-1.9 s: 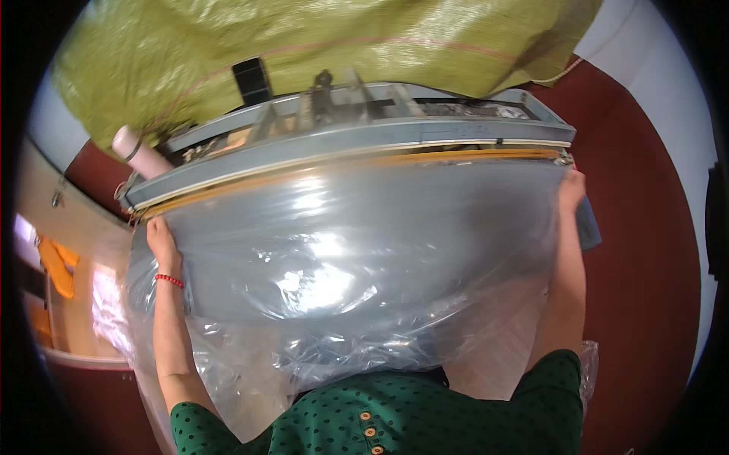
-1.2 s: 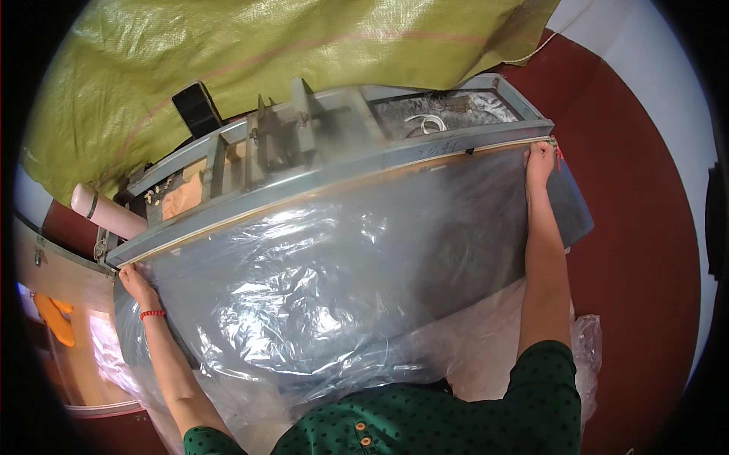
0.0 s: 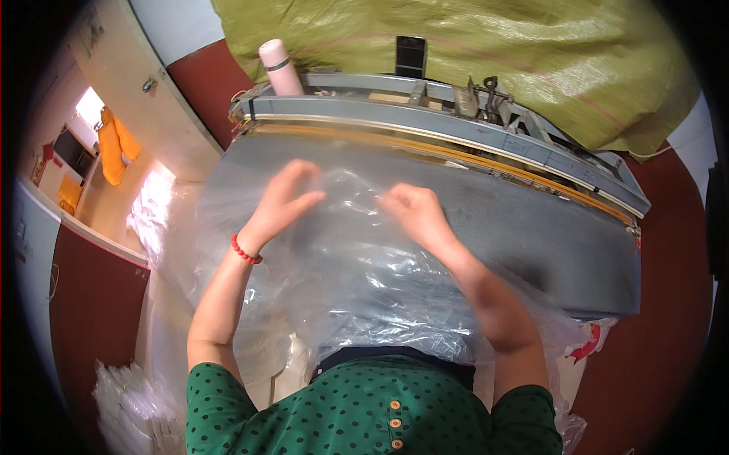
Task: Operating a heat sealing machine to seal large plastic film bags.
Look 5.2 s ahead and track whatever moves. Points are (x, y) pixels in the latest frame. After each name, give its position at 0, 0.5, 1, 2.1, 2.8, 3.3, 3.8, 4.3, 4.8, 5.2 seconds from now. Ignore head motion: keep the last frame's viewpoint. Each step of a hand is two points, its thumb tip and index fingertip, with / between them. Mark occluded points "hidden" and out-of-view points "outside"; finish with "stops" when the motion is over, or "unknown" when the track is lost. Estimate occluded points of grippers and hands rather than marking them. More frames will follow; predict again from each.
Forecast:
large clear plastic film bag: (347, 273) (395, 275) (396, 284) (382, 268) (389, 258) (390, 268) (458, 258) (457, 252) (440, 255) (375, 261)
left hand: (324, 192)/(314, 179) (418, 204)/(412, 202) (360, 308)/(365, 306) (324, 193)/(321, 173) (338, 157)/(333, 154) (358, 160)/(354, 155) (296, 125)/(297, 133) (287, 129)/(283, 133) (296, 140)/(298, 139) (235, 183)/(236, 181)
right hand: (384, 203)/(391, 197) (485, 203)/(485, 204) (609, 236)/(609, 238) (632, 265)/(632, 267) (636, 277)/(635, 279) (639, 315)/(637, 314) (637, 235)/(636, 239) (620, 215)/(622, 221) (621, 202)/(625, 201) (383, 185)/(386, 174)

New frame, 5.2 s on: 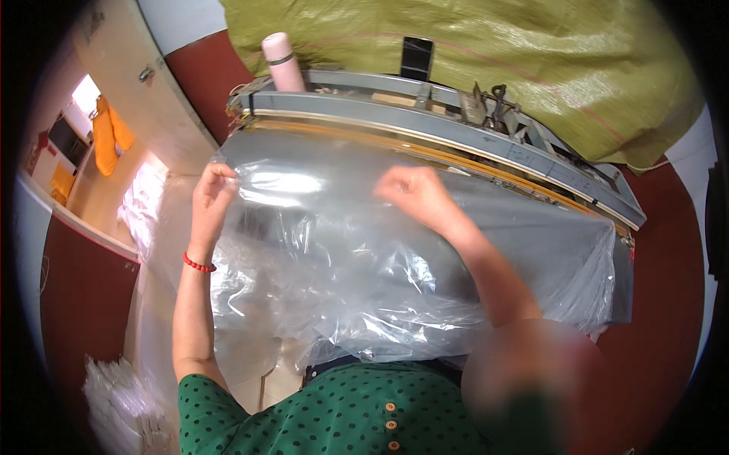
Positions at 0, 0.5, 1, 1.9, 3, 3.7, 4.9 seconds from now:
large clear plastic film bag: (376, 267) (394, 300) (405, 317) (429, 322) (458, 311) (459, 277) (463, 284)
left hand: (232, 181)/(233, 180) (210, 244)/(210, 246) (268, 172)/(264, 159) (471, 295)/(471, 286) (483, 243)/(479, 239) (360, 134)/(359, 141) (431, 186)/(427, 195)
right hand: (387, 190)/(390, 178) (619, 262)/(618, 266) (628, 294)/(629, 297) (629, 288)/(631, 293) (633, 289)/(631, 294) (588, 216)/(586, 218) (632, 255)/(634, 252)

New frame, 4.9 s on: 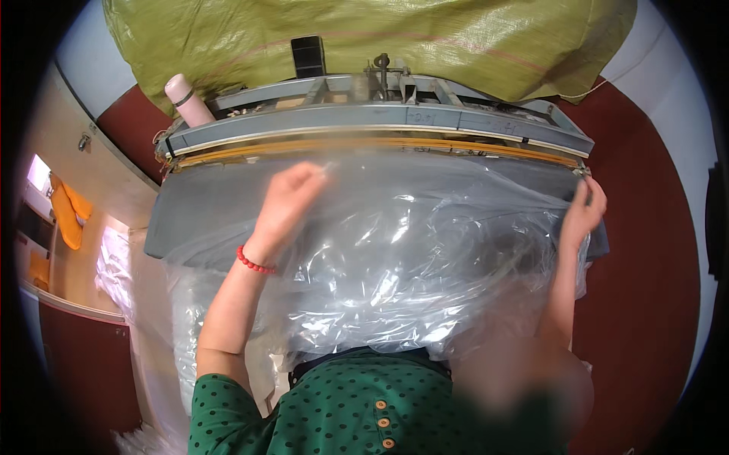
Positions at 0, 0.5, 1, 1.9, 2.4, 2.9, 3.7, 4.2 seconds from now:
large clear plastic film bag: (387, 262) (343, 287) (329, 293) (306, 286) (396, 272) (465, 289) (339, 280) (329, 277)
left hand: (322, 176)/(324, 185) (311, 220)/(307, 211) (297, 226)/(290, 226) (171, 220)/(158, 207) (225, 160)/(225, 168) (545, 281)/(541, 275) (117, 242)/(118, 241) (197, 229)/(191, 212)
right hand: (583, 183)/(585, 180) (331, 212)/(332, 206) (313, 204)/(307, 198) (597, 210)/(598, 216) (589, 209)/(590, 210) (591, 205)/(590, 211) (592, 204)/(592, 206) (595, 206)/(595, 208)

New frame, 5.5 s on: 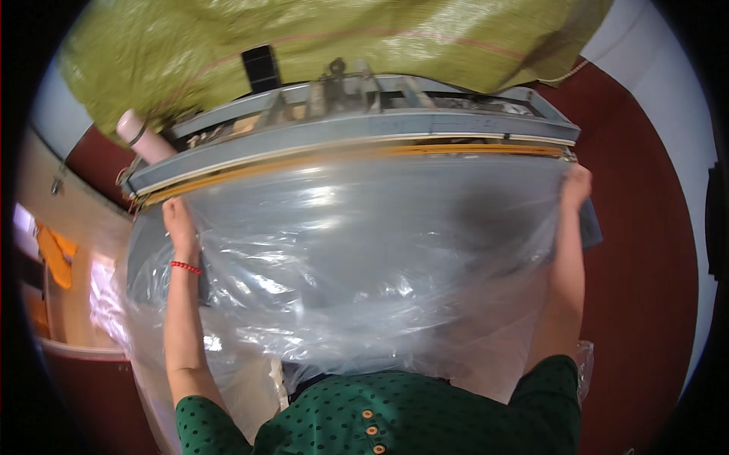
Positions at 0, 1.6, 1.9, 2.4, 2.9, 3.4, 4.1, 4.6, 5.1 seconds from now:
large clear plastic film bag: (370, 273) (320, 291) (331, 296) (300, 309) (325, 299) (353, 271) (354, 268) (357, 275) (328, 325)
left hand: (176, 198)/(181, 202) (200, 294)/(187, 273) (217, 296)/(192, 267) (196, 257)/(196, 256) (232, 207)/(226, 207) (179, 187)/(187, 190) (175, 193)/(175, 195) (197, 197)/(204, 205) (294, 243)/(272, 246)
right hand: (577, 166)/(576, 166) (493, 191)/(495, 197) (559, 216)/(563, 222) (560, 215)/(563, 222) (582, 246)/(580, 251) (578, 178)/(573, 177) (532, 150)/(536, 152) (563, 204)/(565, 204) (448, 193)/(444, 155)

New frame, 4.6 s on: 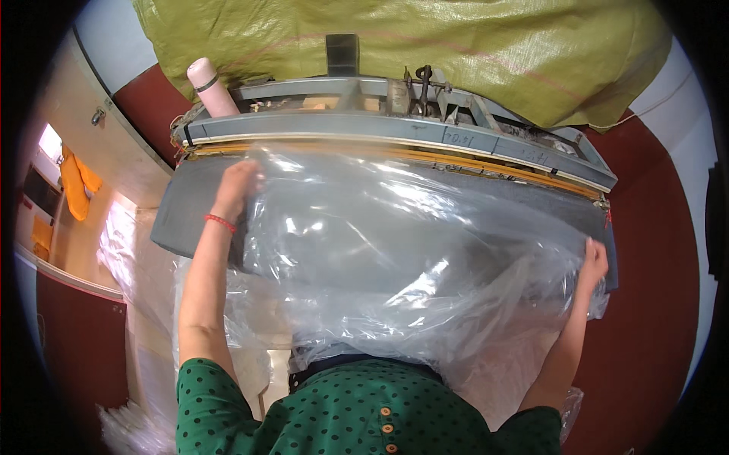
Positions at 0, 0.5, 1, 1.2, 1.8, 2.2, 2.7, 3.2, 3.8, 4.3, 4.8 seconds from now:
large clear plastic film bag: (399, 267) (374, 305) (358, 308) (318, 292) (313, 260) (271, 286) (238, 308) (155, 343) (185, 312) (328, 289) (431, 291)
left hand: (256, 159)/(260, 169) (363, 220)/(341, 218) (231, 315)/(230, 312) (124, 234)/(117, 228) (186, 188)/(173, 186) (142, 243)/(143, 241) (142, 313)/(146, 314) (123, 303)/(118, 305) (66, 296)/(66, 287) (220, 373)/(221, 356) (453, 221)/(446, 195)
right hand: (590, 245)/(591, 245) (505, 207)/(509, 173) (543, 166)/(538, 169) (590, 212)/(588, 212) (609, 242)/(612, 248) (628, 233)/(631, 240) (573, 146)/(573, 143) (193, 354)/(168, 327) (381, 156)/(375, 145) (497, 206)/(487, 197) (531, 296)/(526, 289)

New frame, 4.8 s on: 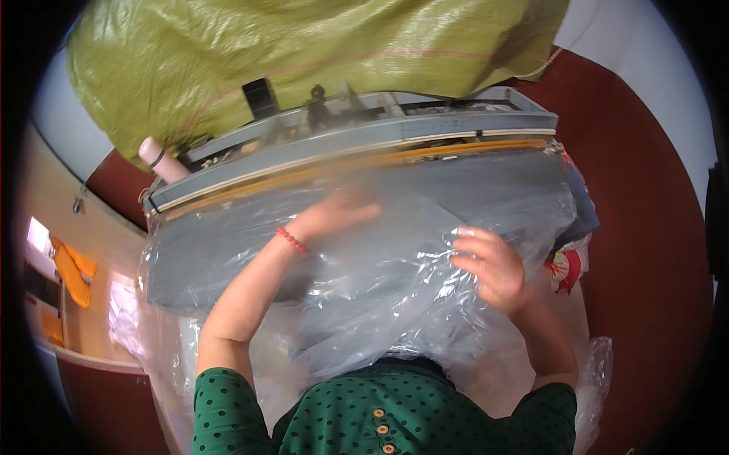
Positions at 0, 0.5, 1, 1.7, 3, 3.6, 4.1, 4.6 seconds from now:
large clear plastic film bag: (370, 284) (406, 273) (412, 273) (441, 278) (334, 286) (343, 299) (361, 255) (361, 260)
left hand: (377, 215)/(372, 194) (404, 201)/(400, 198) (379, 235)/(378, 233) (358, 267)/(353, 252) (248, 214)/(243, 213) (256, 213)/(253, 206) (152, 182)/(158, 179) (186, 208)/(189, 213)
right hand: (473, 263)/(458, 258) (497, 214)/(483, 192) (458, 174)/(456, 178) (557, 183)/(566, 186) (624, 212)/(621, 214) (631, 251)/(632, 251) (600, 155)/(593, 155) (524, 139)/(525, 143)

